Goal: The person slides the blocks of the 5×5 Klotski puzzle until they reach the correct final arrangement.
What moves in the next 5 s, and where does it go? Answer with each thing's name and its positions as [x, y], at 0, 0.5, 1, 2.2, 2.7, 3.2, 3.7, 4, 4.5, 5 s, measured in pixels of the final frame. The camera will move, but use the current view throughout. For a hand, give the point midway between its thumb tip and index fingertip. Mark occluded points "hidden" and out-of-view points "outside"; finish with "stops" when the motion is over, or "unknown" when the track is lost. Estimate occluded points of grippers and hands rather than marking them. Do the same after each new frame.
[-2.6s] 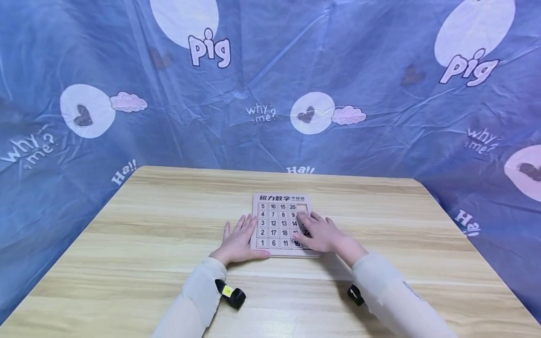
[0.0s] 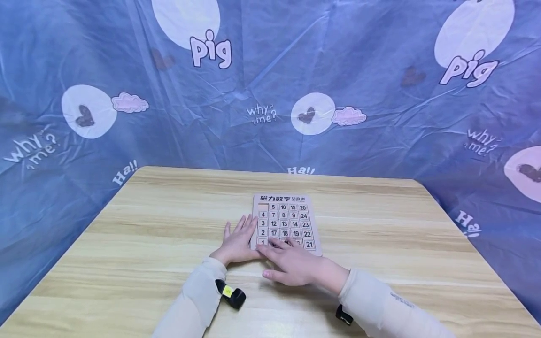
number tile 4: [263, 215] [263, 210] [263, 206] [263, 206] [263, 206] [263, 206] [267, 206] [269, 206] stops
number tile 15: [292, 207] [292, 207] [292, 207] [292, 207] [292, 207] [292, 207] [292, 207] [296, 207] [303, 207] [302, 207]

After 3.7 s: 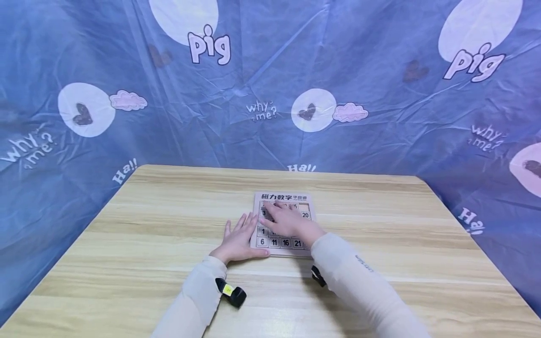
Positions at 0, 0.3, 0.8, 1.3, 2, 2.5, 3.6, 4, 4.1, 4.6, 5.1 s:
number tile 15: [294, 207] [298, 206] [304, 206] [303, 206] [303, 206] [303, 206] [303, 206] [303, 205] [303, 206] [304, 214] [304, 214]
number tile 23: [305, 228] [305, 228] [305, 228] [305, 228] [305, 228] hidden hidden [307, 232] [307, 235] [309, 243] [309, 243]
number tile 6: [262, 242] [262, 242] [262, 242] [262, 242] [263, 231] stops

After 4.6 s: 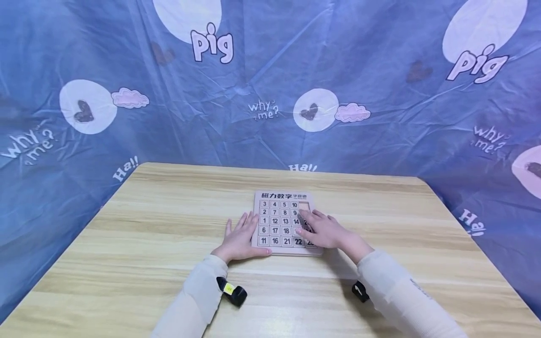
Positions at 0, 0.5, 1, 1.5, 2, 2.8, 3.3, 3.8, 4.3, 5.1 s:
number tile 3: [265, 204] [266, 204] [267, 204] [275, 204] stops
number tile 5: [284, 205] [286, 204] [288, 204] [295, 205] stops
number tile 23: [310, 242] [310, 242] [310, 242] [310, 242] [310, 242] [310, 242] [310, 242] [304, 242] [298, 242] [298, 242]
number tile 22: [298, 241] [298, 241] [298, 241] [298, 241] [298, 241] [298, 241] [298, 241] [290, 241] stops
number tile 21: [287, 241] [287, 241] [287, 241] [287, 241] [287, 241] [287, 241] [287, 241] [279, 241] stops
number tile 16: [276, 241] [276, 241] [276, 241] [276, 241] [276, 241] [276, 241] [276, 241] [267, 241] stops
right hand: [303, 220] [268, 212] [266, 212] [275, 216] [266, 256] [269, 245] [315, 251] unknown

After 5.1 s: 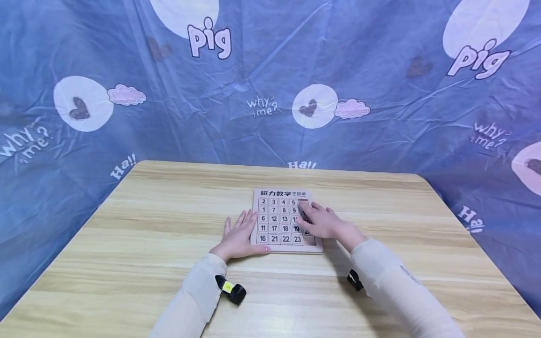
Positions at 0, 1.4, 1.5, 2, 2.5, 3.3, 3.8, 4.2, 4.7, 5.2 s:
right hand: [303, 211] [260, 210] [261, 210] unknown

